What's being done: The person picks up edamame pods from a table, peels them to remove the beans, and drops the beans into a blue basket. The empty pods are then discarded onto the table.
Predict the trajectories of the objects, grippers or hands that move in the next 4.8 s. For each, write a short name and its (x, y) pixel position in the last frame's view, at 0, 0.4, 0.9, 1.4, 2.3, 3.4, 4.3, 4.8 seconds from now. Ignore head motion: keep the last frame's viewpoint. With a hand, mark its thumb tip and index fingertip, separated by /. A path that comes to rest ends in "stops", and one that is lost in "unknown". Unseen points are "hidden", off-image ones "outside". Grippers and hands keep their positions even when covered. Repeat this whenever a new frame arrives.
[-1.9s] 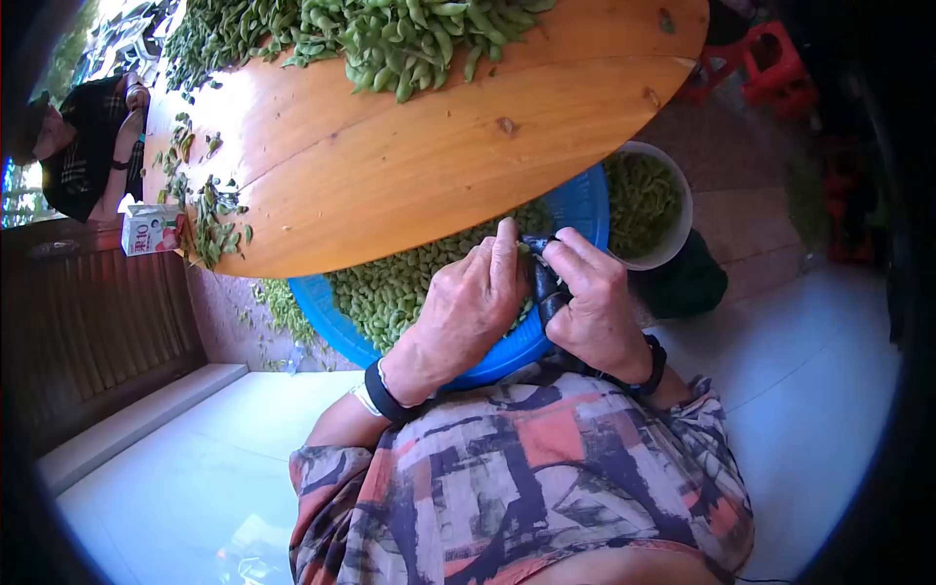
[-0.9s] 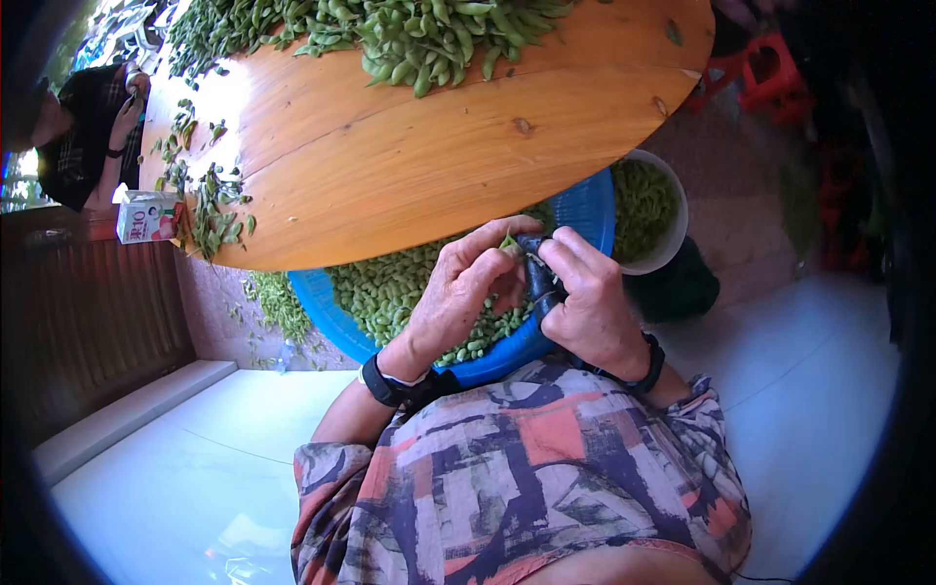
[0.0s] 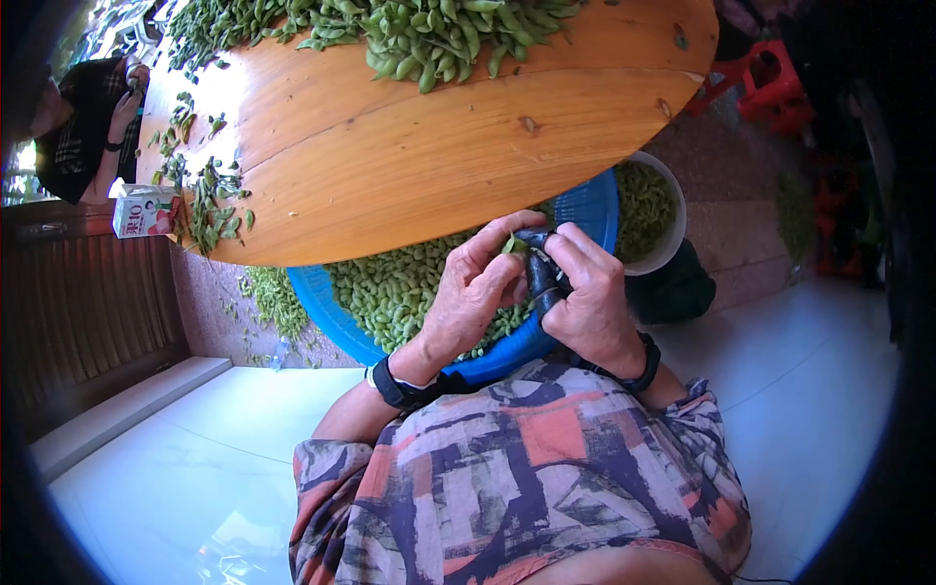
green edamame pod: (512, 244) (551, 236) hidden hidden hidden hidden hidden hidden
thin green edamame pod: hidden hidden hidden hidden (497, 204) (522, 241) hidden hidden
green edamame pod: hidden hidden hidden hidden hidden hidden (547, 151) (523, 231)
left hand: (514, 264)/(539, 219) (512, 267)/(543, 254) (526, 239)/(545, 221) (413, 90)/(404, 81) (484, 224)/(461, 199) (496, 256)/(514, 234) (538, 158)/(532, 153) (514, 235)/(511, 238)
right hand: (543, 275)/(540, 246) (565, 255)/(558, 239) (690, 240)/(692, 211) (694, 231)/(700, 203) (532, 227)/(520, 238) (544, 259)/(535, 221) (645, 187)/(612, 155) (561, 247)/(529, 223)

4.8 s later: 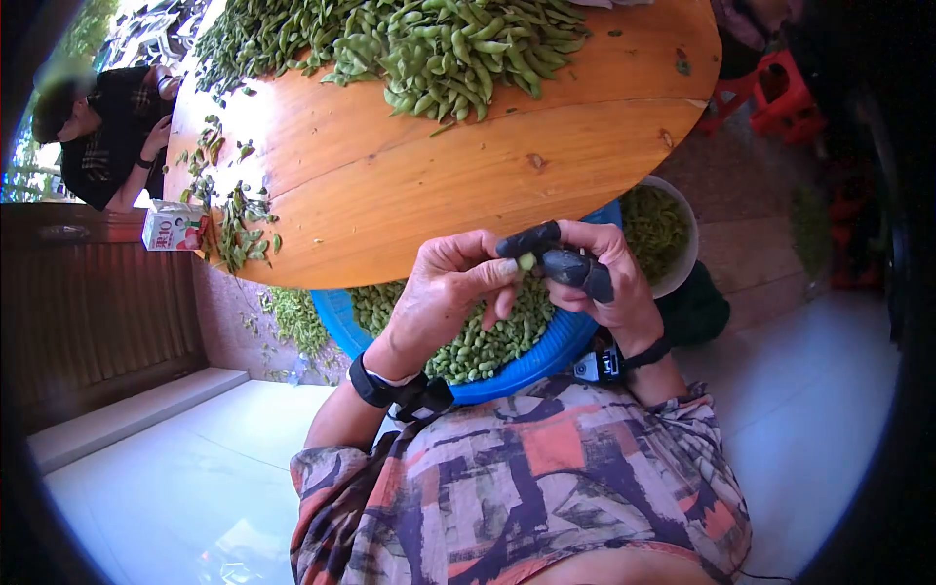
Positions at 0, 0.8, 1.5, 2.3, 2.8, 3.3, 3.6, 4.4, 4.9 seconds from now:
bunch of green edamame pods: (468, 56) (468, 56) (468, 56) (468, 56) (465, 37) (459, 94) (455, 104) (446, 148) (446, 148)
green edamame pod: hidden hidden hidden hidden hidden hidden hidden (481, 214) (491, 248)
left hand: (518, 266)/(516, 268) (501, 236)/(525, 246) (504, 262)/(524, 241) (475, 303)/(493, 287) (491, 84)/(503, 39) (348, 43)/(347, 27) (393, 76)/(394, 54) (467, 214)/(479, 208) (491, 269)/(480, 250)
right hand: (561, 276)/(532, 255) (548, 271)/(541, 247) (553, 271)/(553, 246) (724, 252)/(726, 216) (702, 244)/(698, 221) (694, 250)/(687, 219) (697, 254)/(690, 227) (523, 234)/(493, 191) (532, 259)/(505, 235)

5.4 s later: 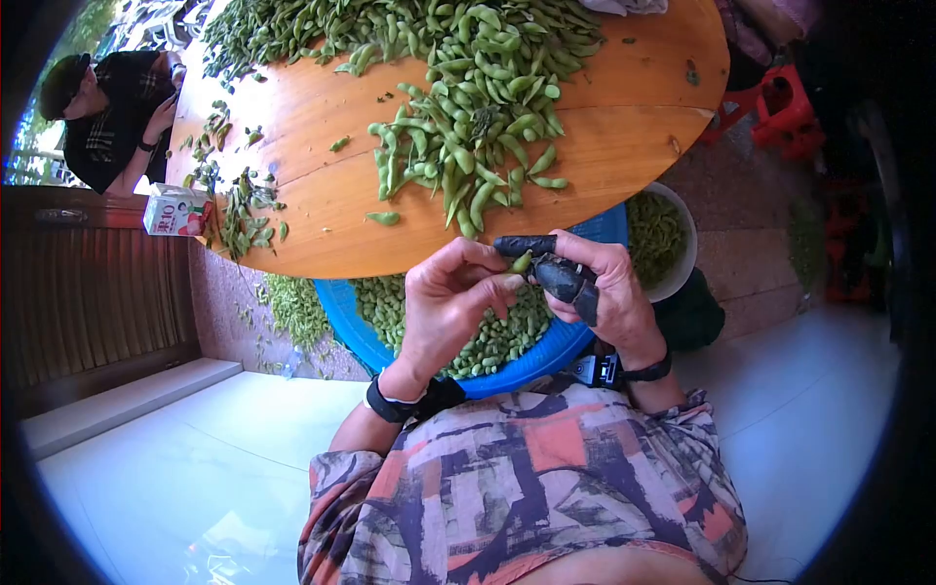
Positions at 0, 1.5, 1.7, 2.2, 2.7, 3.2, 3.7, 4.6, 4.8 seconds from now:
green edamame pod: (521, 263) (514, 281) (561, 276) hidden hidden hidden hidden hidden hidden
short green edamame pod: (383, 218) (383, 218) (383, 218) (385, 217) (520, 261) (523, 287) (522, 297) hidden hidden
green edamame pod: (467, 222) (467, 222) (467, 222) (467, 222) (467, 222) (467, 222) (467, 222) (496, 201) (518, 229)
left hand: (510, 278)/(502, 268) (509, 289)/(527, 274) (509, 302)/(527, 296) (376, 221)/(381, 207) (516, 267)/(512, 268) (520, 288)/(521, 297) (512, 307)/(511, 304) (479, 220)/(485, 208) (505, 251)/(506, 241)
right hand: (553, 268)/(540, 279) (549, 298)/(546, 277) (608, 275)/(579, 265) (672, 264)/(667, 241) (546, 284)/(529, 271) (552, 302)/(538, 283) (549, 305)/(542, 283) (565, 267)/(548, 244) (544, 264)/(528, 263)

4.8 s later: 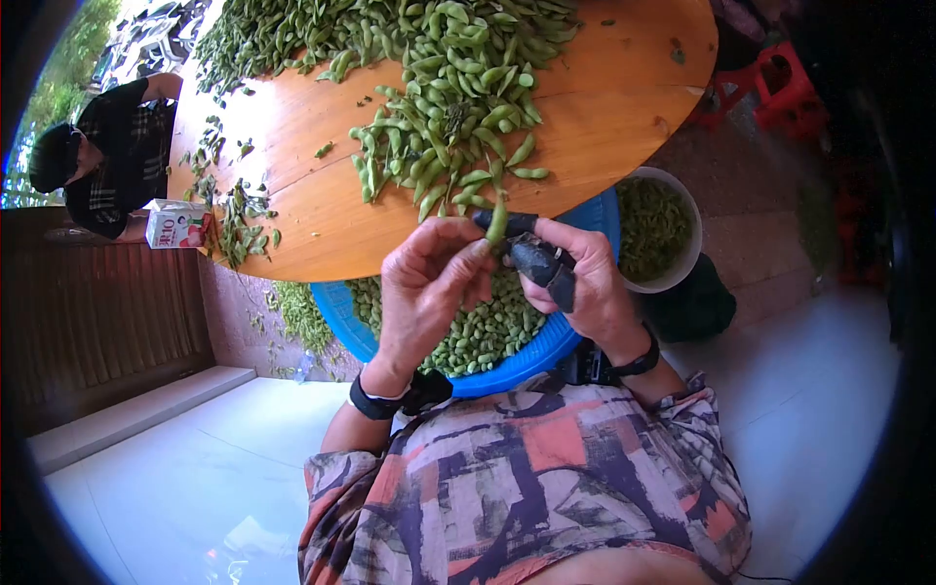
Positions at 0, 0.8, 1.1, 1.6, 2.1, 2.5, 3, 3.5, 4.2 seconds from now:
green edamame pod: (497, 222) (521, 270) (518, 326) (520, 284) (515, 262) (571, 243) hidden hidden hidden
green edamame pod: (446, 209) (446, 209) (446, 209) (446, 209) (446, 209) (446, 209) (414, 227) (432, 293) (466, 336)
left hand: (482, 246)/(483, 236) (513, 287)/(511, 248) (523, 302)/(517, 298) (518, 285)/(515, 272) (510, 269)/(530, 243) (525, 291)/(534, 259) (429, 234)/(423, 225) (456, 276)/(464, 274) (470, 286)/(484, 289)
right hand: (524, 257)/(508, 257) (538, 293)/(527, 278) (554, 326)/(550, 306) (558, 306)/(551, 289) (537, 298)/(540, 279) (587, 290)/(596, 265) (619, 253)/(611, 227) (494, 276)/(468, 254) (548, 289)/(510, 298)

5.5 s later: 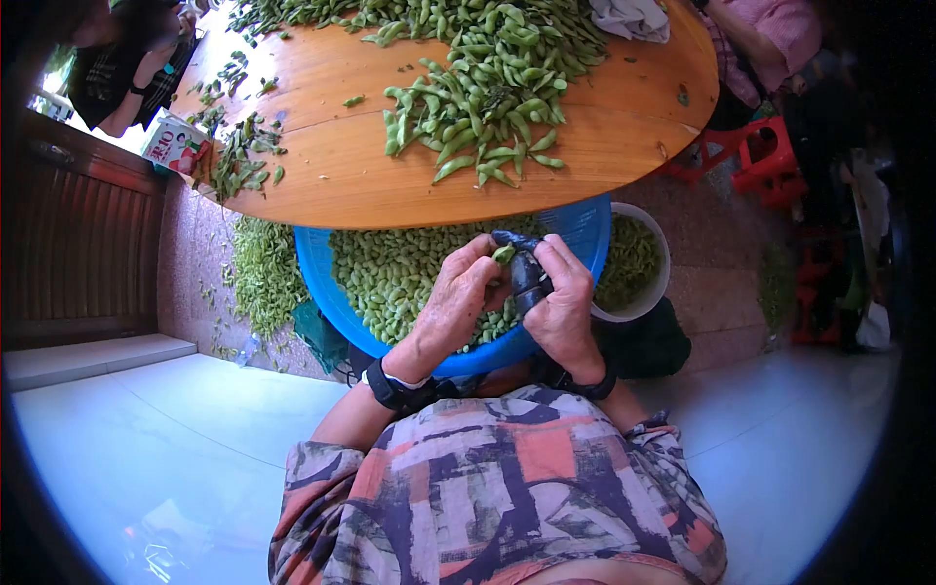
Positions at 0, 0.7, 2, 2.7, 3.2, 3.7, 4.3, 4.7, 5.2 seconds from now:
green edamame pod: hidden hidden hidden hidden hidden hidden hidden (406, 107) (516, 250)
left hand: (499, 257)/(516, 268) (338, 114)/(340, 104) (453, 292)/(457, 288) (556, 313)/(573, 289) (392, 393)/(410, 371) (407, 394)/(422, 376) (391, 125)/(375, 117) (397, 132)/(405, 119) (507, 264)/(508, 262)
right hand: (526, 275)/(526, 256) (680, 277)/(680, 236) (510, 313)/(498, 292) (503, 334)/(494, 313) (522, 338)/(512, 307) (525, 337)/(509, 306) (524, 322)/(509, 299) (555, 290)/(547, 270) (538, 275)/(530, 280)

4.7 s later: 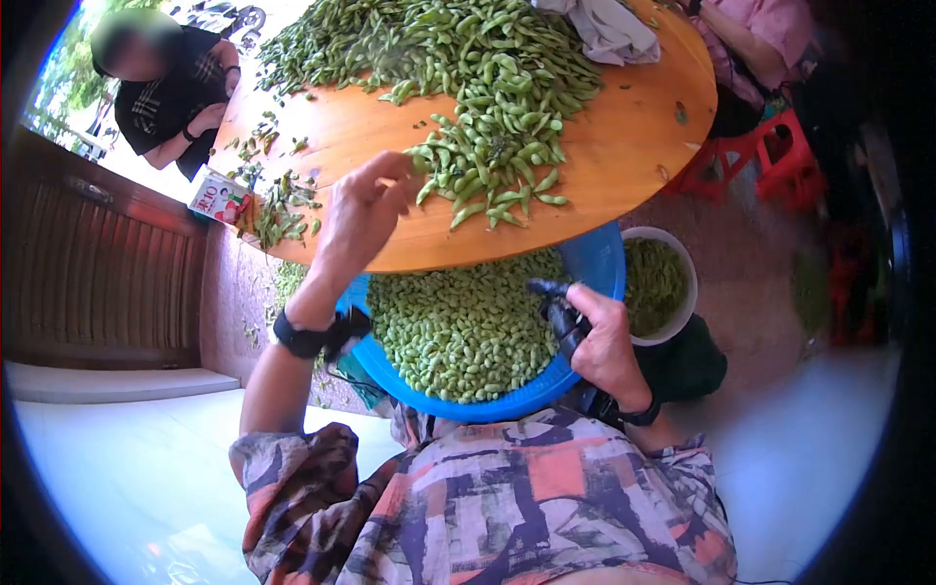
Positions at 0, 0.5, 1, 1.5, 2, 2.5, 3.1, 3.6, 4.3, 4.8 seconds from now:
green edamame pod: (418, 165) (524, 285) (526, 309) (523, 299) (508, 290) (505, 288) hidden hidden hidden hidden
long green edamame pod: hidden (408, 184) (408, 184) (408, 184) (408, 184) (408, 184) (408, 184) (401, 175) (538, 297) (533, 309)
left hand: (412, 189)/(419, 176) (516, 298)/(518, 296) (514, 315)/(524, 311) (532, 309)/(514, 289) (509, 306)/(520, 282) (521, 310)/(525, 288) (436, 243)/(443, 231) (395, 195)/(394, 193) (529, 317)/(514, 312) (540, 333)/(527, 292)
right hand: (564, 318)/(555, 301) (544, 306)/(538, 311) (557, 305)/(544, 315) (547, 319)/(540, 301) (533, 327)/(529, 293) (526, 322)/(523, 289) (700, 292)/(703, 258) (646, 301)/(638, 271) (555, 304)/(542, 310) (554, 316)/(545, 323)

